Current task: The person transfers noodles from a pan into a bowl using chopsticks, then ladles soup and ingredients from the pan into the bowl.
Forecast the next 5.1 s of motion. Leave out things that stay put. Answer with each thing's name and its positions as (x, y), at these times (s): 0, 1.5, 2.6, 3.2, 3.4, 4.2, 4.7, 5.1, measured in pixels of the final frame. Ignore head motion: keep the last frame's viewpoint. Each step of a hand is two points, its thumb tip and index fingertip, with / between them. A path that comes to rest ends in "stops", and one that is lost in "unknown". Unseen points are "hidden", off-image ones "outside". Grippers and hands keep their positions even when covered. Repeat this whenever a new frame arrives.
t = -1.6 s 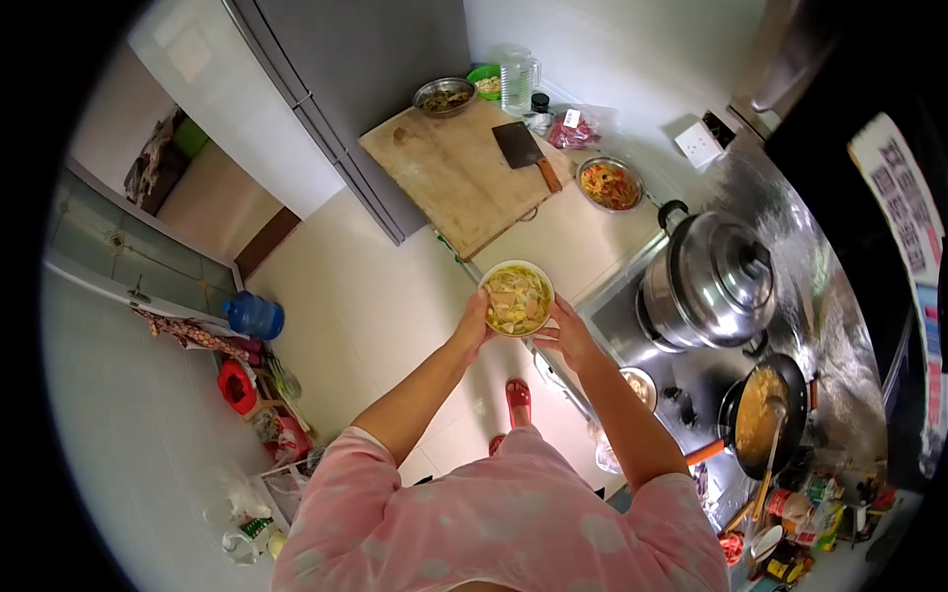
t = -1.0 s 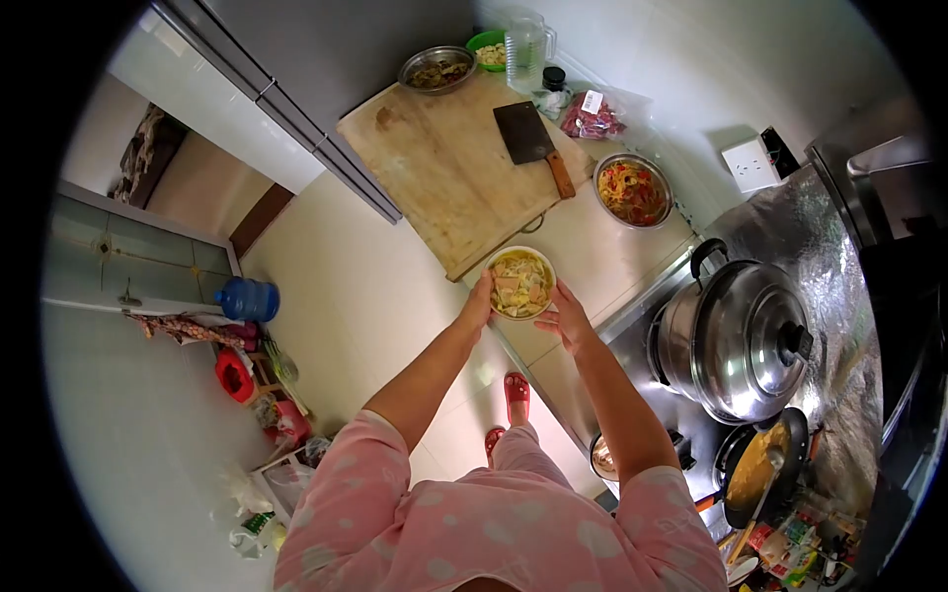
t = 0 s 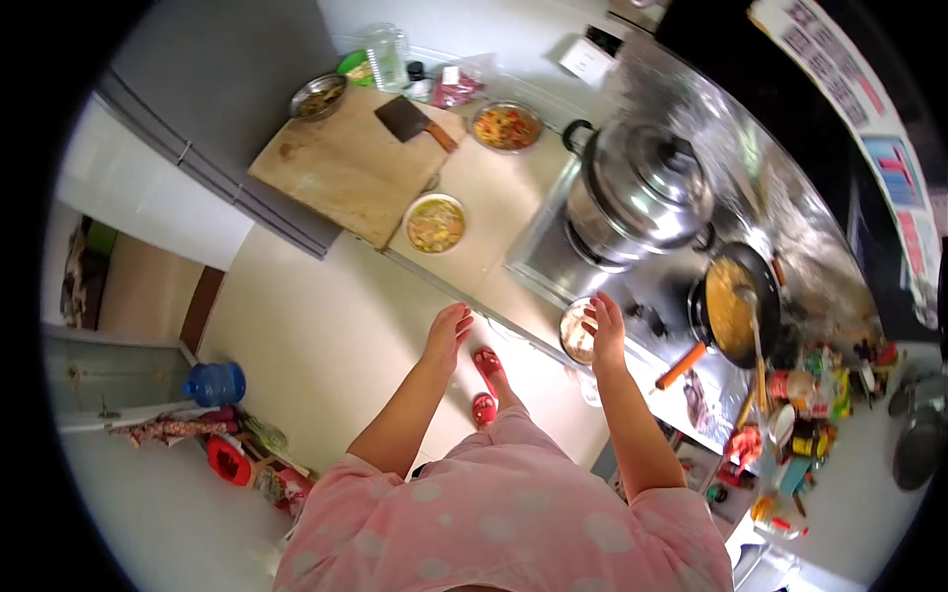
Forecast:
dark-rimmed bowl of noodles: (582, 332) (649, 362) (733, 334) (714, 323) (709, 322) (735, 320) (745, 315) (746, 313)
metal ladle with wooden handle: (758, 348) (758, 348) (769, 322) (749, 324) (746, 331) (792, 374) (797, 379) (794, 368)
left hand: (459, 308)/(464, 306) (615, 366)/(627, 354) (724, 345)/(717, 331) (701, 331)/(695, 322) (696, 330)/(688, 324) (722, 318)/(717, 319) (735, 312)/(727, 313) (732, 308)/(727, 312)
right hand: (599, 302)/(597, 293) (677, 395)/(675, 371) (764, 362)/(775, 346) (758, 352)/(752, 342) (760, 359)/(755, 354) (809, 406)/(798, 397) (817, 421)/(804, 404) (794, 432)/(804, 404)

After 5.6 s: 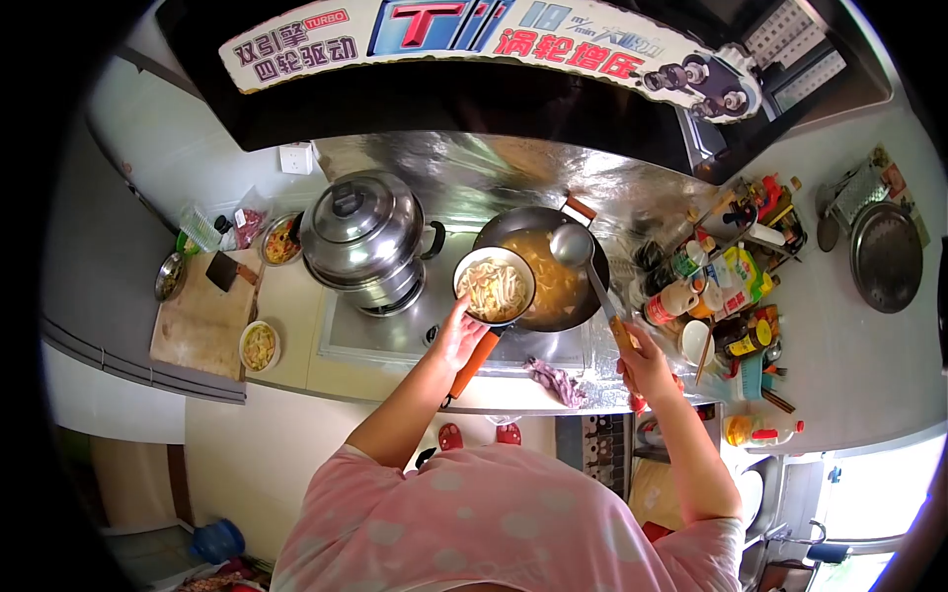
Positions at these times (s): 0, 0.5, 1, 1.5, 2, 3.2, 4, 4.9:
dark-rimmed bowl of noodles: (495, 286) (473, 298) (475, 301) (477, 303) (480, 300) (494, 293) (464, 303) (471, 305)
metal ladle with wooden handle: (603, 297) (613, 310) (607, 282) (606, 311) (610, 307) (562, 308) (596, 313) (560, 332)
left hand: (464, 296)/(479, 295) (442, 310)/(458, 305) unknown
right hand: (624, 349)/(622, 326) (628, 350)/(625, 323) (623, 319)/(619, 295) (630, 326)/(623, 318) (643, 323)/(632, 319) (613, 369)/(604, 335) (618, 352)/(615, 333) (594, 351)/(582, 343)

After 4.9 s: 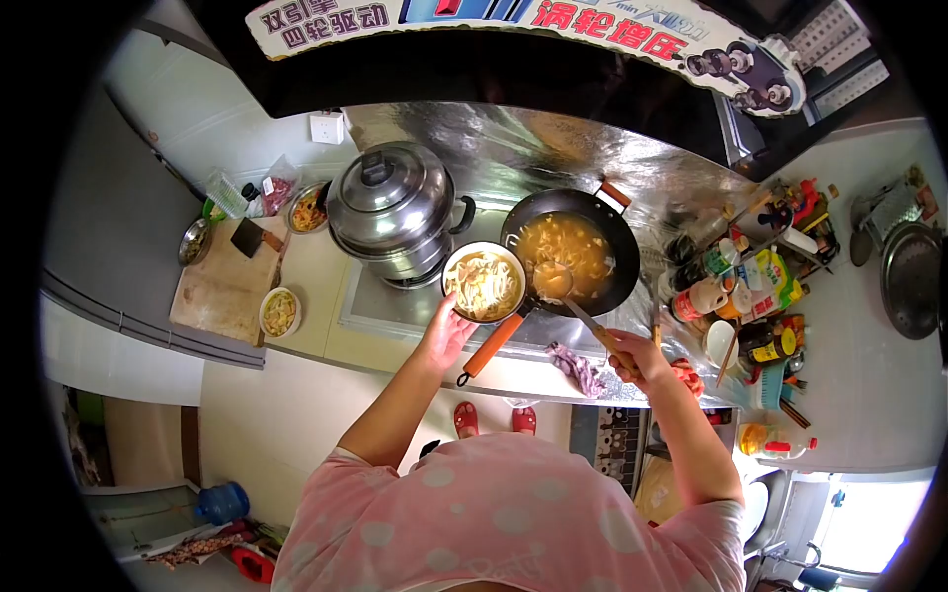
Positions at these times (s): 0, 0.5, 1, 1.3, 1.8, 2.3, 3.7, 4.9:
dark-rimmed bowl of noodles: (496, 283) (500, 284) (519, 274) (520, 273) (513, 276) stops
metal ladle with wooden handle: (585, 318) (618, 304) (616, 289) (585, 303) (582, 294) (622, 282) (621, 281) (622, 290)
right hand: (618, 341)/(607, 332) (655, 326)/(641, 316) (676, 316)/(653, 302) (646, 339)/(626, 319) (635, 365)/(625, 329) (659, 343)/(652, 318) (674, 319)/(657, 300) (661, 344)/(651, 323)

